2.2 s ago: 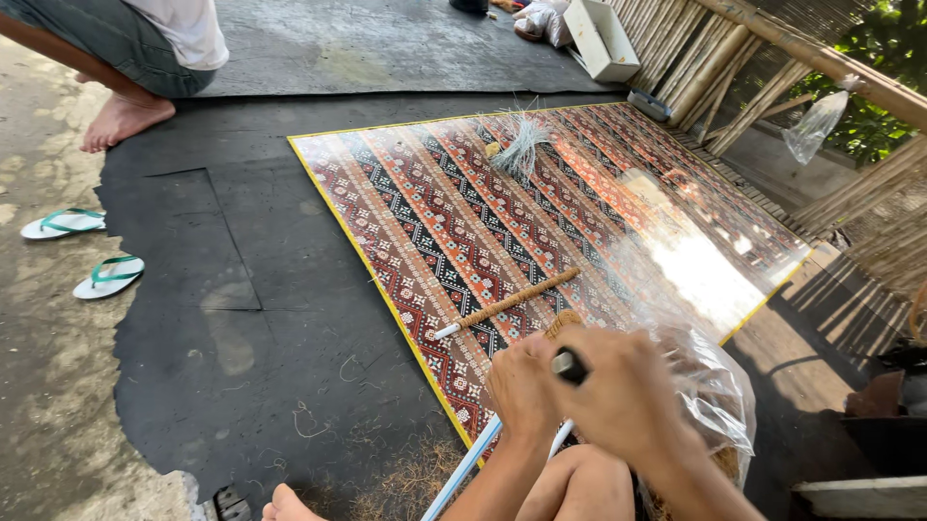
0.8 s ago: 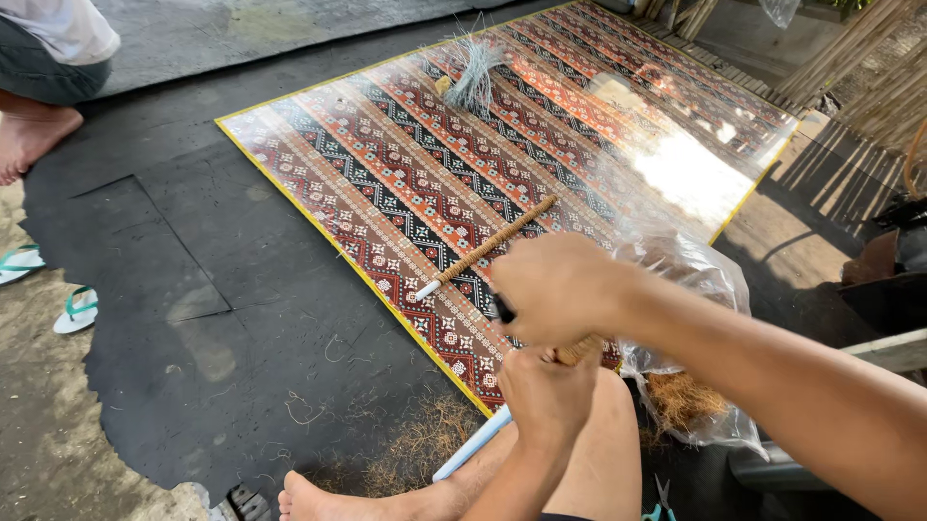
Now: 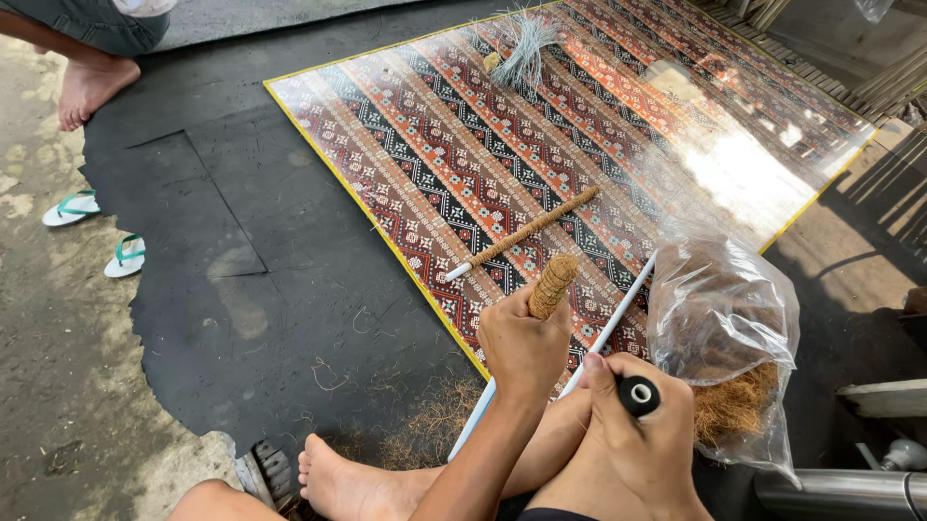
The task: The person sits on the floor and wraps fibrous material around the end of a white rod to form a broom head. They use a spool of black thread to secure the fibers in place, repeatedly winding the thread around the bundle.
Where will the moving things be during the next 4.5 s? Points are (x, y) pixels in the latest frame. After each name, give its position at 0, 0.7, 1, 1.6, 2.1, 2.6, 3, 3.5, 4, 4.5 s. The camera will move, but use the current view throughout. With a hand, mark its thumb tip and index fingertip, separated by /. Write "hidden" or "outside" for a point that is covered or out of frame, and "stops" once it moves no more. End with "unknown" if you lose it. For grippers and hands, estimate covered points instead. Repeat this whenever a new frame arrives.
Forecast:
white rod wrapped with coconut fiber: (547, 294) (617, 344) (491, 412) (531, 297) (561, 322) (613, 341) (554, 305) (577, 315) (567, 301) (631, 340)
spool of black thread: (637, 395) (559, 282) (569, 322) (596, 439) (645, 324) (545, 273) (536, 389) (614, 435) (654, 354) (606, 282)
left hand: (562, 291)/(553, 305) (628, 345)/(609, 356) (604, 310)/(591, 318) (549, 299)/(541, 300) (576, 323)/(563, 331) (621, 345)/(605, 347) (533, 330)/(545, 317) (592, 315)/(574, 326) (580, 307)/(567, 316) (633, 352)/(610, 359)
right hand: (592, 360)/(593, 391) (557, 315)/(594, 305) (541, 329)/(535, 314) (552, 395)/(569, 405) (612, 315)/(630, 346) (541, 305)/(577, 288) (516, 374)/(535, 367) (571, 391)/(584, 412) (619, 329)/(630, 376) (575, 307)/(608, 311)

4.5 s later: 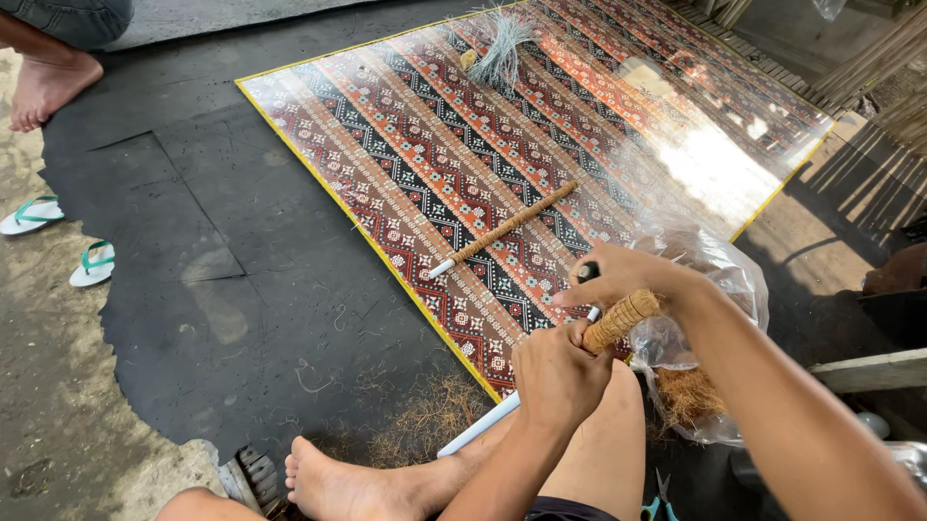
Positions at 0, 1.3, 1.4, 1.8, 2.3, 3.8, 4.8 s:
white rod wrapped with coconut fiber: (611, 327) (397, 331) (406, 329) (475, 347) (494, 413) (556, 359) (468, 297)
spool of black thread: (587, 272) (528, 379) (538, 370) (556, 301) (524, 336) (609, 358) (525, 302)
left hand: (614, 339)/(592, 347) (433, 315)/(439, 347) (439, 316)/(446, 344) (501, 338)/(490, 361) (595, 361)/(580, 362) (576, 374)/(549, 385) (485, 326)/(476, 295)
right hand: (557, 298)/(589, 300) (481, 363)/(509, 399) (492, 354)/(516, 391) (510, 312)/(539, 335) (529, 345)/(539, 330) (569, 376)/(551, 355) (485, 315)/(478, 307)

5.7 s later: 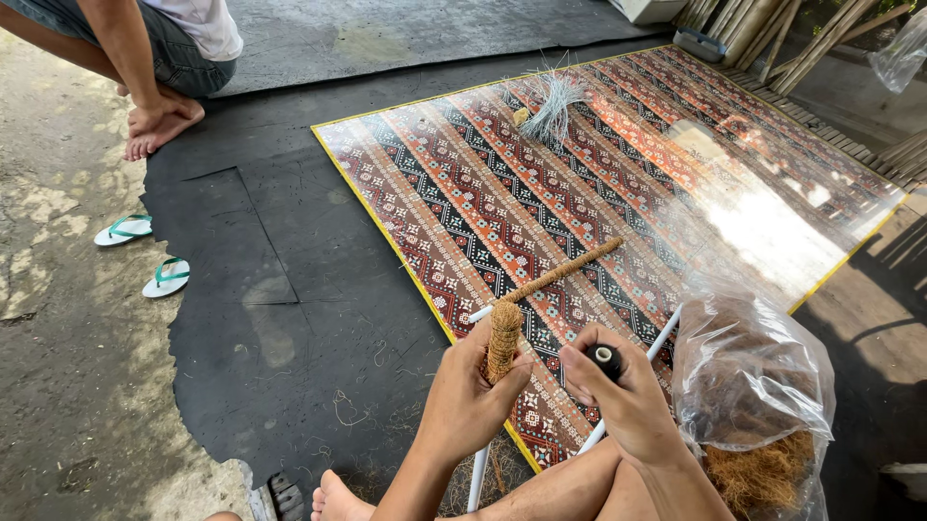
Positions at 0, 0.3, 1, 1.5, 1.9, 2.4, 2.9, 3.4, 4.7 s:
white rod wrapped with coconut fiber: (501, 352) (492, 356) (535, 395) (551, 385) (580, 373) (602, 360) (576, 384) (548, 405) (564, 382)
spool of black thread: (603, 362) (608, 377) (606, 365) (580, 486) (646, 398) (663, 389) (618, 375) (567, 479) (615, 415)
left hand: (530, 360)/(521, 351) (537, 371)/(524, 380) (567, 387)/(532, 427) (590, 400)/(575, 422) (608, 371)/(606, 397) (630, 367)/(628, 374) (597, 402)/(588, 386) (587, 421)/(568, 438) (597, 397)/(593, 400)
right hand: (564, 353)/(570, 366) (609, 370)/(586, 371) (612, 368)/(585, 353) (616, 483)/(575, 478) (669, 412)/(635, 406) (657, 400)/(652, 385) (612, 385)/(611, 365) (587, 483)/(569, 467) (629, 425)/(589, 418)

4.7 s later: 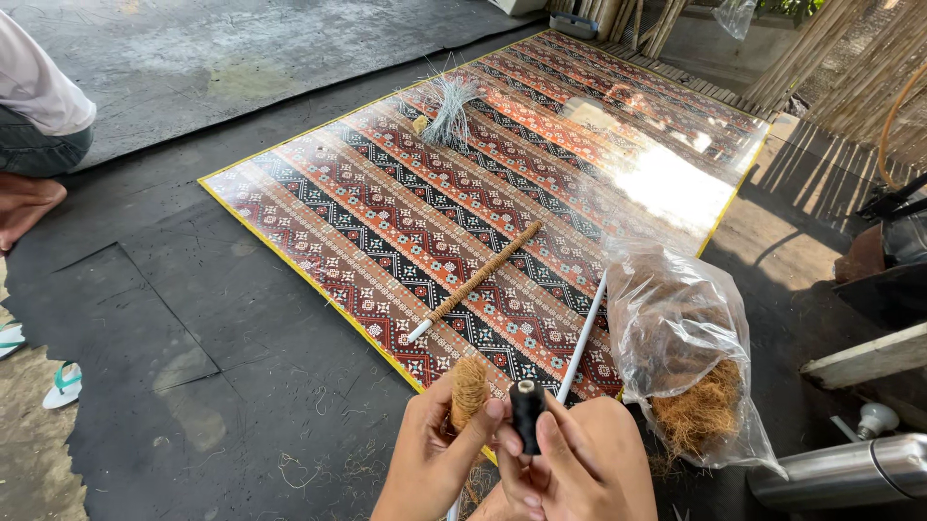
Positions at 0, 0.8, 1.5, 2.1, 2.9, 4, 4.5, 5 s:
white rod wrapped with coconut fiber: (468, 398) (482, 398) (488, 387) (530, 386) (573, 399) (564, 370) (557, 367) (550, 366)
spool of black thread: (529, 414) (517, 385) (531, 365) (602, 351) (642, 373) (600, 381) (597, 372) (591, 366)
left hand: (500, 405)/(500, 408) (507, 425)/(510, 410) (469, 410)/(473, 380) (402, 458)/(400, 440) (545, 441)/(537, 399) (510, 402)/(523, 385) (524, 436)/(536, 351) (502, 418)/(517, 372)
right hand: (541, 421)/(506, 424) (485, 424)/(483, 367) (477, 369)/(484, 372) (552, 345)/(550, 343) (595, 363)/(586, 365) (543, 385)/(550, 375) (543, 366)/(551, 376) (539, 357)/(547, 369)

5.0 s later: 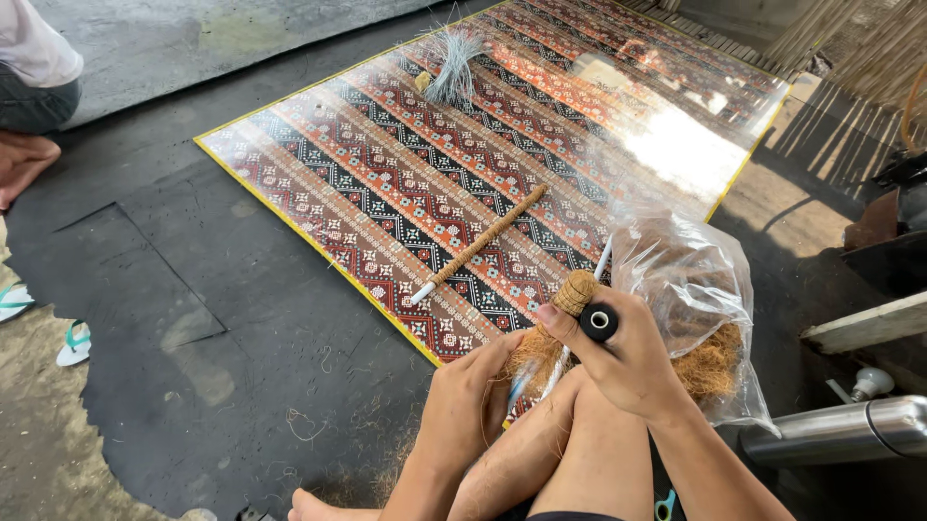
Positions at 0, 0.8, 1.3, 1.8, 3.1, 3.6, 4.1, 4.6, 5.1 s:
white rod wrapped with coconut fiber: (556, 321) (562, 339) (553, 325) (497, 331) (349, 302) (376, 299) (365, 300) (405, 335) (260, 265)
spool of black thread: (598, 321) (630, 316) (601, 328) (654, 333) (884, 258) outside (840, 269) (670, 219) (607, 277)
loose clump of coconut fiber: (530, 352) (415, 376) (380, 399) stops
left hand: (506, 372)/(522, 327) (409, 385)/(404, 368) (551, 381)/(537, 314) (522, 347)/(508, 319) (389, 275)/(393, 292) (406, 284)/(398, 329) (392, 286)/(390, 333) (442, 307)/(420, 327) (302, 264)/(276, 307)
right hand: (546, 312)/(552, 324) (579, 313)/(573, 314) (559, 324)/(544, 324) (591, 318)/(589, 323) (828, 230)/(789, 258) (888, 204)/(850, 245) (891, 234)/(817, 232) (679, 244)/(673, 227) (507, 422)/(463, 428)

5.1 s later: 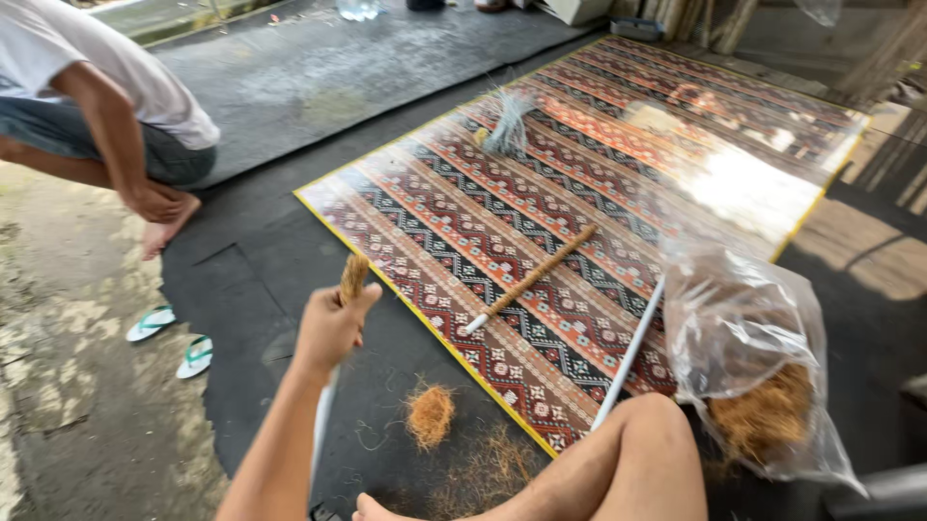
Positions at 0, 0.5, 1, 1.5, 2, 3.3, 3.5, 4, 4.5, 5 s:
white rod wrapped with coconut fiber: (350, 287) (422, 412) (347, 336) (425, 435) (457, 410) (542, 409) (548, 379) (500, 324) (561, 353) (553, 342)
spool of black thread: (631, 304) (592, 344) (570, 350) (547, 357) (522, 364) (569, 371) (578, 372) (536, 316) (612, 339) (600, 325)
loose clump of coconut fiber: (429, 414) (429, 414) (429, 414) (429, 414) (429, 414) (429, 414) (429, 414) (429, 414) (436, 411) (502, 346)
left hand: (380, 286)/(360, 318) (427, 411)/(413, 420) (373, 342)/(359, 376) (429, 412)/(413, 429) (457, 391)/(444, 401) (559, 399)/(560, 378) (565, 376)/(565, 380) (469, 380)/(453, 319) (438, 407)/(418, 407) (505, 349)/(508, 336)
right hand: (529, 408)/(496, 414) (604, 339)/(584, 352) (504, 421)/(482, 427) (545, 355)/(525, 349) (529, 355)/(513, 347) (538, 423)/(529, 398) (553, 389)/(543, 360) (492, 326)/(497, 317) (570, 345)/(570, 333) (567, 326)/(565, 317)

